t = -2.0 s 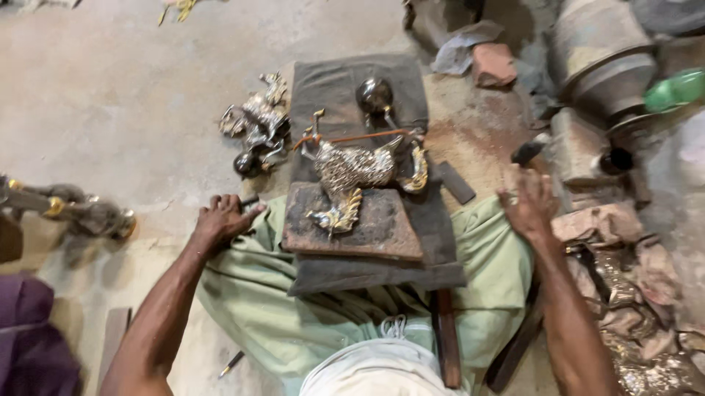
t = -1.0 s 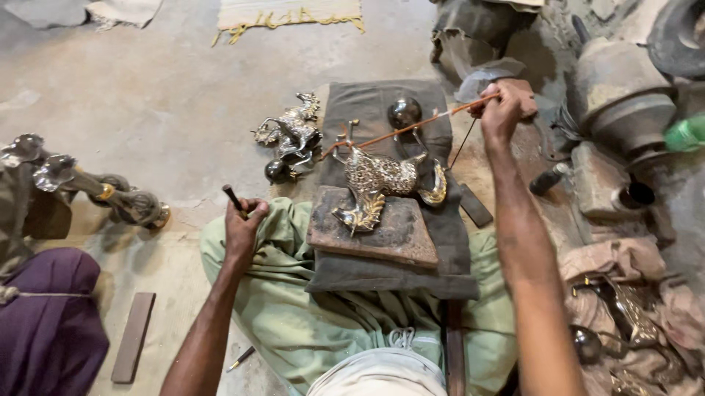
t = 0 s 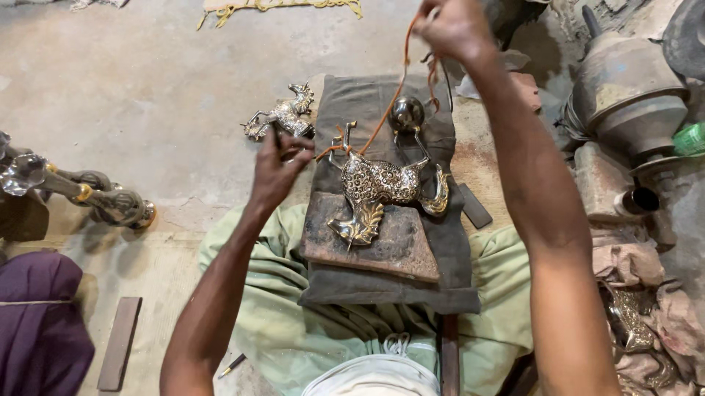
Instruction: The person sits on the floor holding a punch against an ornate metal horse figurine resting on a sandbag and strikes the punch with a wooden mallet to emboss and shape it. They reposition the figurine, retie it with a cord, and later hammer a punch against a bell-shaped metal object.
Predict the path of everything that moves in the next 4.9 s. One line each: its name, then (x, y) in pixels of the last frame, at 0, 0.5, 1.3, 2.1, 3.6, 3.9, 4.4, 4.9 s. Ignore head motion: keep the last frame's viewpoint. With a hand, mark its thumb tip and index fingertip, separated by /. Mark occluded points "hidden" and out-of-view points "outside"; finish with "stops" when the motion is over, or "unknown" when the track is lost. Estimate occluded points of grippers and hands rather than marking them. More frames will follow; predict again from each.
engraved metal horse figurine on a ball: (381, 183) (381, 183) (381, 183) (381, 183) (382, 100) (374, 81) (369, 57) (372, 49)
orange cord: (394, 97) (376, 121) (406, 75) (425, 95) stops
black metal punch with brass band: (275, 136) (322, 82) (374, 72) (325, 166) (307, 49) outside hidden hidden
left hand: (308, 148)/(297, 139) (347, 108)/(335, 94) (390, 91)/(385, 79) (327, 188)/(324, 177) (330, 68)/(319, 77) (332, 16)/(320, 30) outside outside
right hand: (409, 20)/(414, 17) (395, 90)/(393, 86) (434, 26)/(435, 28) (421, 99)/(414, 80) (475, 41)/(453, 79) (463, 11)/(443, 54) outside/(441, 34) outside/(442, 27)

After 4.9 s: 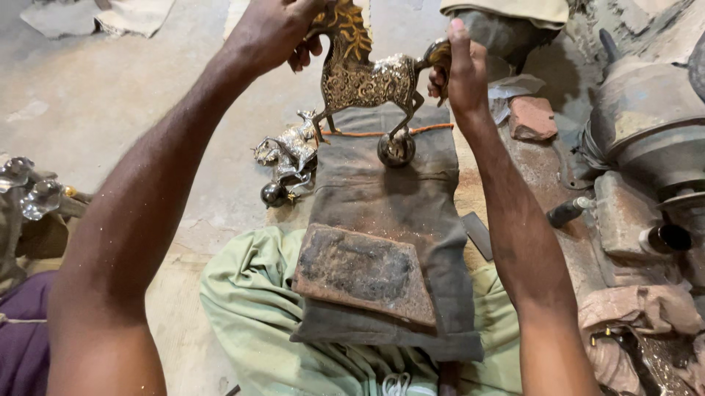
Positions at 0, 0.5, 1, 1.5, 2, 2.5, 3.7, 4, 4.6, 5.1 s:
engraved metal horse figurine on a ball: (370, 84) (379, 86) (386, 93) (386, 104) (365, 124) (373, 163) (380, 167) (374, 171) (377, 169) (380, 169)
black metal punch with brass band: hidden hidden hidden hidden (281, 39) (279, 132) (305, 166) (306, 163) (321, 163) (303, 157)
left hand: outside/(334, 18) outside/(344, 15) (353, 0)/(342, 27) (351, 5)/(355, 21) (310, 55)/(294, 63) (313, 173)/(293, 158) (349, 208)/(321, 158) (347, 205)/(320, 149) (342, 197)/(320, 172) (326, 187)/(315, 145)
right hand: (460, 23)/(439, 63) (477, 40)/(455, 77) (486, 79)/(455, 106) (409, 164)/(393, 170) (336, 218)/(340, 204) (340, 241)/(351, 221) (351, 248)/(357, 230) (374, 246)/(374, 221) (478, 284)/(479, 278) (470, 288)/(472, 278)

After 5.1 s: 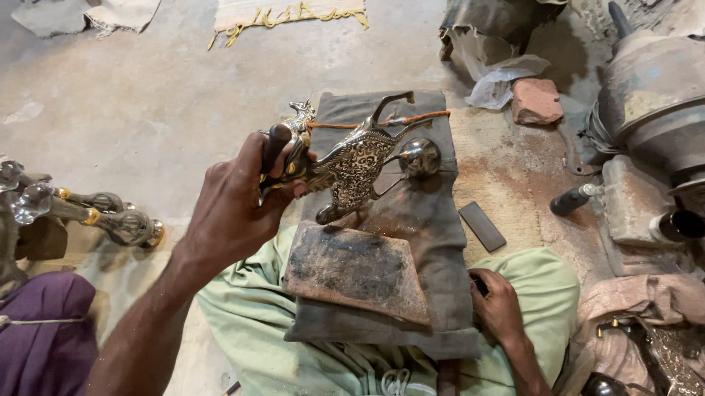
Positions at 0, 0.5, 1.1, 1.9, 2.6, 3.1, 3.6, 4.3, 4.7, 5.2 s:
engraved metal horse figurine on a ball: (359, 163) (352, 160) (357, 154) (374, 100) (375, 98) (372, 103) (359, 116) (343, 130) (348, 118) (353, 104)
black metal punch with brass band: (272, 154) (272, 140) (288, 97) hidden hidden hidden hidden hidden outside outside
left hand: (300, 185)/(284, 141) (296, 177)/(271, 154) (302, 145)/(283, 131) (370, 27)/(352, 5) (373, 23)/(370, 2) (369, 22)/(362, 7) (346, 43)/(340, 42) (327, 62)/(324, 54) (325, 33)/(323, 18) (328, 14)/outside
right hand: (468, 281)/(470, 271) (479, 269)/(480, 264) (469, 284)/(492, 236) (467, 285)/(464, 266) (465, 285)/(461, 267) (472, 288)/(471, 269) (360, 370)/(357, 350) (370, 328)/(355, 310) (433, 393)/(469, 303) (372, 203)/(376, 164)

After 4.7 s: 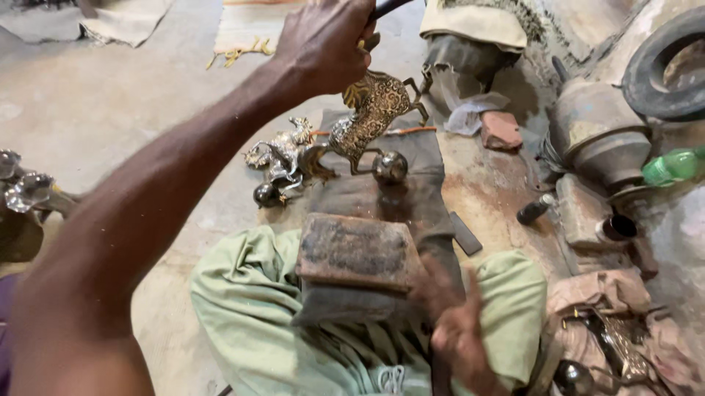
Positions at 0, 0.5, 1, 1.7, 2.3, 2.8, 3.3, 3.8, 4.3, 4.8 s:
engraved metal horse figurine on a ball: (369, 116) (371, 105) (366, 105) (391, 117) (390, 140) (275, 241) (296, 318) (290, 321) (304, 313) (303, 317)
black metal punch with brass band: (386, 8) outside outside (311, 101) (333, 119) (231, 180) (232, 232) (232, 275) (270, 257) (206, 347)
left hand: (358, 47)/(358, 36) (358, 35)/(358, 19) (349, 39)/(340, 22) (344, 117)/(327, 118) (362, 140)/(350, 137) (256, 205)/(249, 198) (277, 284)/(269, 281) (258, 280)/(243, 285) (283, 281)/(286, 263) (209, 376)/(217, 359)
right hand: (444, 336)/(469, 264) (380, 192)/(384, 159) (373, 179)/(385, 145) (466, 111)/(506, 18) (441, 141)/(455, 49) (251, 297)/(258, 205) (301, 345)/(289, 287) (308, 351)/(304, 290) (465, 326)/(473, 305) (425, 339)/(446, 325)

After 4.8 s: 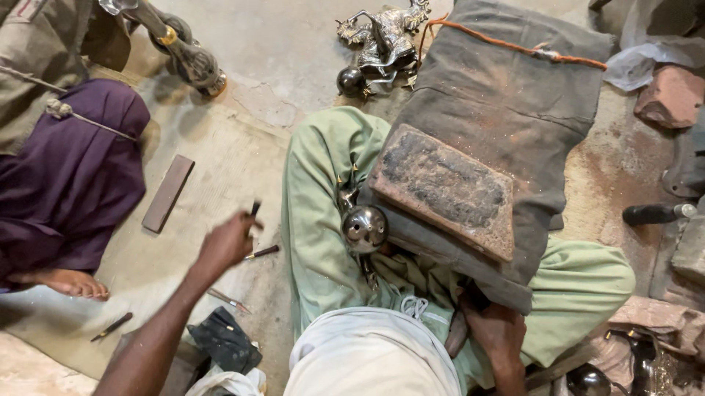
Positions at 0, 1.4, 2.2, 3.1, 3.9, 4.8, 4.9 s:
black metal punch with brass band: (253, 212) (251, 239) stops
dark brown metal punch: (262, 252) (382, 178) (387, 219) (349, 218) (233, 202) (233, 235) (234, 237)
flat wooden mallet stick: (459, 328) (598, 279) (533, 235) (468, 204) (428, 335) (454, 325) (454, 325)
left hand: (252, 239)/(261, 227) (377, 196)/(393, 164) (381, 224)/(409, 207) (362, 222)/(360, 193) (246, 208)/(237, 188) (237, 241)/(220, 222) (236, 246)/(218, 221)
right hand: (459, 292)/(484, 288) (541, 309)/(568, 271) (534, 282)/(578, 249) (547, 240)/(544, 187) (466, 376)/(463, 337) (530, 375)/(537, 368) (513, 384)/(525, 370)

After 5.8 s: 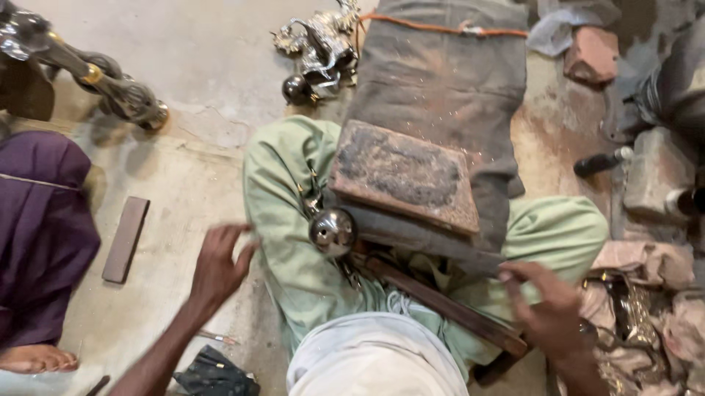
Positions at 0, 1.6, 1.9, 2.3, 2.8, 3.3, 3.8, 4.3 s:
engraved metal horse figurine on a ball: (332, 231) (614, 109) (645, 75) (542, 81) (545, 97) stops
second shiny metal horse figurine: (319, 53) (159, 94) (176, 106) (256, 3) (322, 7) (316, 15) (268, 16) (221, 29)
orange cord: (441, 29) (441, 29) (441, 29) (441, 29) (441, 29) (366, 64) (433, 56) (461, 103)
left hand: (255, 243)/(248, 228) (182, 80)/(186, 55) (157, 84)/(179, 57) (206, 19)/outside (279, 5)/outside outside outside (277, 12)/outside
right hand: (507, 279)/(508, 268) outside (621, 33)/outside (527, 118)/(510, 84) (393, 81)/(393, 43) (366, 84)/(345, 43) (334, 44)/(337, 47) (409, 88)/(420, 90)

